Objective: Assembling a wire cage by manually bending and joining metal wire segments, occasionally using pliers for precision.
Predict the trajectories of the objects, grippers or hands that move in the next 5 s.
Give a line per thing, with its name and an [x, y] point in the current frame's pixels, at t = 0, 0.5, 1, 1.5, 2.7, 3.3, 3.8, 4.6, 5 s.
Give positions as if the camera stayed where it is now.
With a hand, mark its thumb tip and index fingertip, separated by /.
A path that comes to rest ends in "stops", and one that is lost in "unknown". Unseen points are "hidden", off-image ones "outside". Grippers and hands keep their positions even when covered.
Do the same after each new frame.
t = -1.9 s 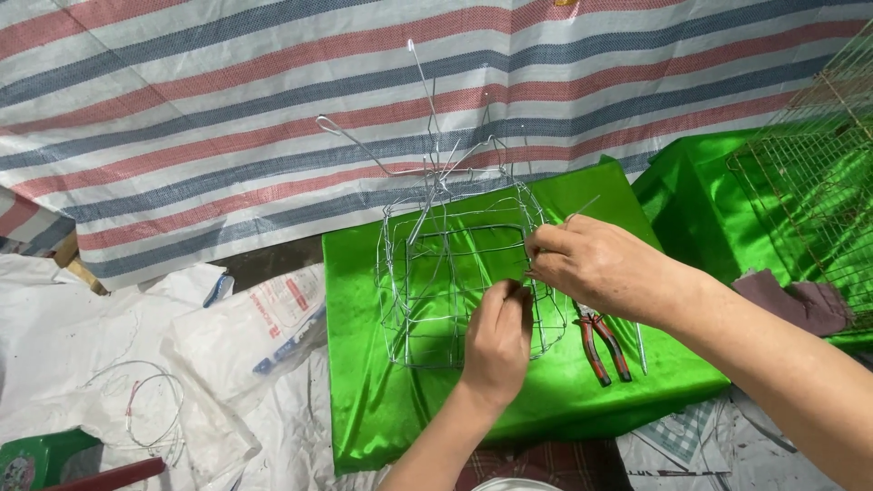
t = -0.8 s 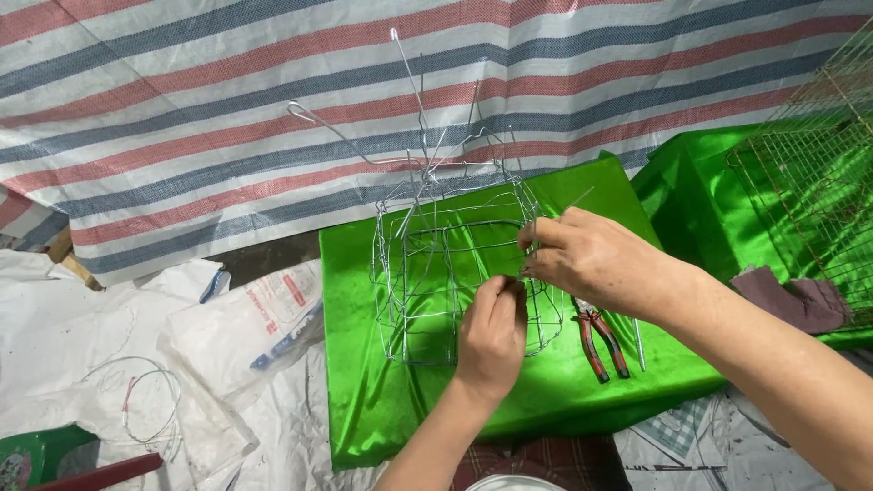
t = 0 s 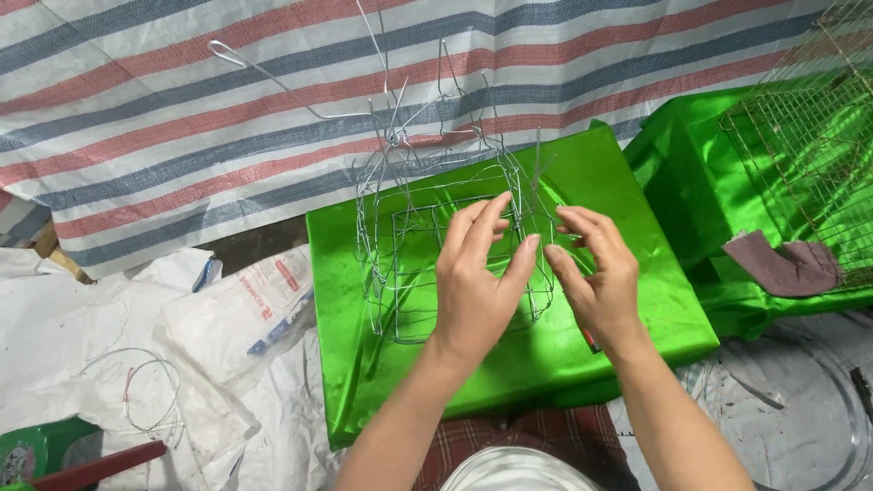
left hand: [528, 241]/[504, 197] [507, 237]/[517, 223] [501, 250]/[514, 242] [514, 252]/[506, 218] [350, 407]/[334, 386] [358, 346]/[334, 319] [358, 295]/[356, 269] [329, 290]/[303, 260] [354, 166]/[368, 130]
right hand: [550, 244]/[560, 211] [524, 236]/[517, 235] [529, 237]/[522, 233] [533, 250]/[533, 231] [609, 271]/[613, 259] [585, 281]/[585, 266] [572, 252]/[562, 228] [585, 250]/[578, 220] [512, 257]/[544, 195]

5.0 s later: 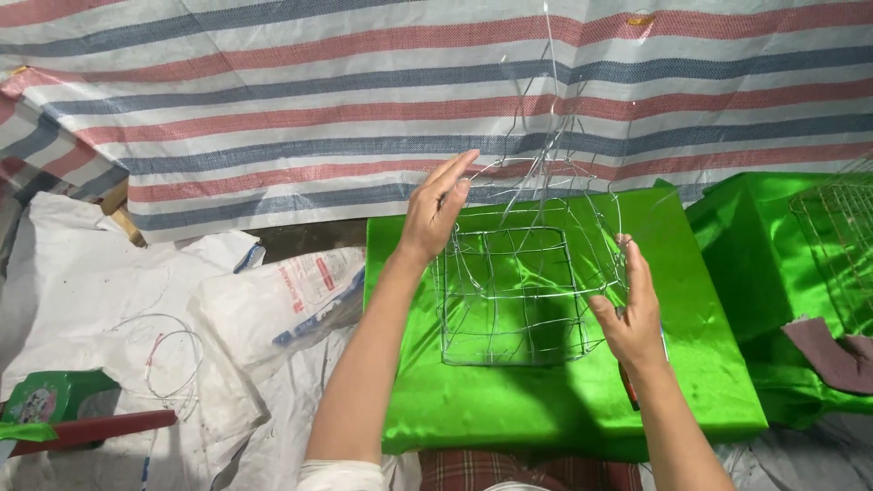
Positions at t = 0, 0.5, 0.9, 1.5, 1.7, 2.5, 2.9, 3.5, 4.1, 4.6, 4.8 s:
left hand: [461, 184]/[474, 154] [466, 161]/[485, 164] [478, 164]/[490, 159] [397, 313]/[395, 275] [447, 381]/[442, 346] [535, 428]/[530, 400] [534, 414]/[530, 388] [557, 408]/[546, 375] [627, 253]/[626, 182] [624, 248]/[631, 204] [621, 246]/[635, 227]
right hand: [591, 296]/[627, 242] [599, 292]/[591, 278] [601, 296]/[596, 270] [687, 337]/[686, 304] [684, 336]/[691, 320] [614, 345]/[633, 326] [613, 347]/[635, 328] [672, 266]/[680, 240] [638, 223]/[637, 198] [643, 224]/[633, 219] [647, 224]/[642, 220]

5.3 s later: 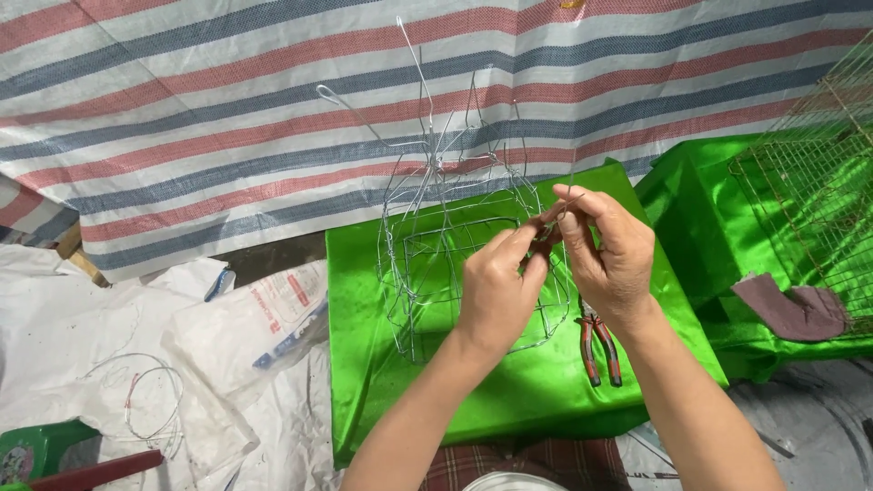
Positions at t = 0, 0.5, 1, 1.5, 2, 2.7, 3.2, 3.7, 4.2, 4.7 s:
left hand: [537, 246]/[541, 220] [434, 296]/[429, 279] [426, 209]/[397, 161] [431, 197]/[430, 156] [439, 193]/[447, 157] [426, 186]/[434, 150] [431, 210]/[428, 174] [337, 314]/[312, 281] [386, 327]/[389, 299] [405, 332]/[405, 300]
right hand: [567, 212]/[560, 188] [613, 274]/[615, 250] [458, 221]/[454, 186] [492, 219]/[486, 183] [483, 221]/[471, 180] [489, 216]/[471, 186] [482, 312]/[498, 277] [605, 329]/[606, 303] [576, 295]/[562, 274] [570, 302]/[556, 280]

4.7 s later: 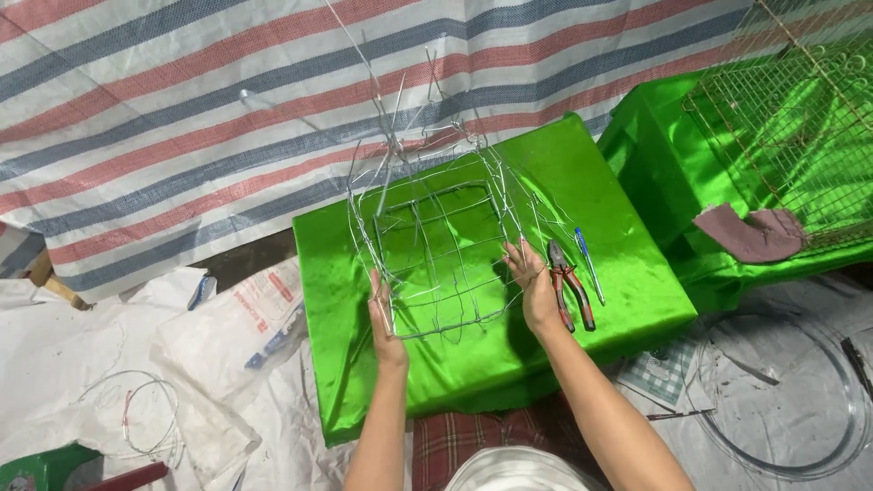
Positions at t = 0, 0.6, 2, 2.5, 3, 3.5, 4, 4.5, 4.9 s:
left hand: [374, 302]/[373, 272] [297, 262]/[298, 233] [304, 274]/[294, 245] [313, 218]/[297, 179] [387, 158]/[389, 126] [376, 144]/[381, 141] [374, 145]/[378, 133] [318, 167]/[302, 124] [318, 303]/[309, 278]
right hand: [537, 255]/[523, 236] [572, 185]/[546, 172] [581, 192]/[545, 169] [512, 167]/[513, 123] [435, 132]/[405, 94] [424, 106]/[413, 110] [421, 107]/[416, 103] [500, 115]/[486, 101] [565, 220]/[548, 209]

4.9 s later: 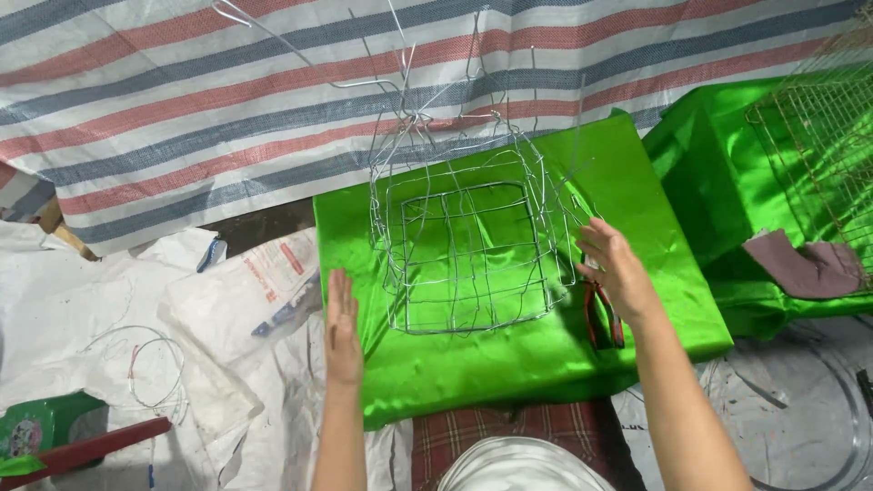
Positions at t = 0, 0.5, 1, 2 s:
silver wire cage frame: [467, 226] [460, 223] [456, 220] [410, 250]
left hand: [343, 301]/[332, 268] [385, 331]/[367, 293] [326, 221]/[346, 206] [405, 284]/[378, 247]
right hand: [612, 235]/[591, 217] [593, 263]/[558, 246] [500, 359]/[500, 310] [459, 241]/[462, 201]

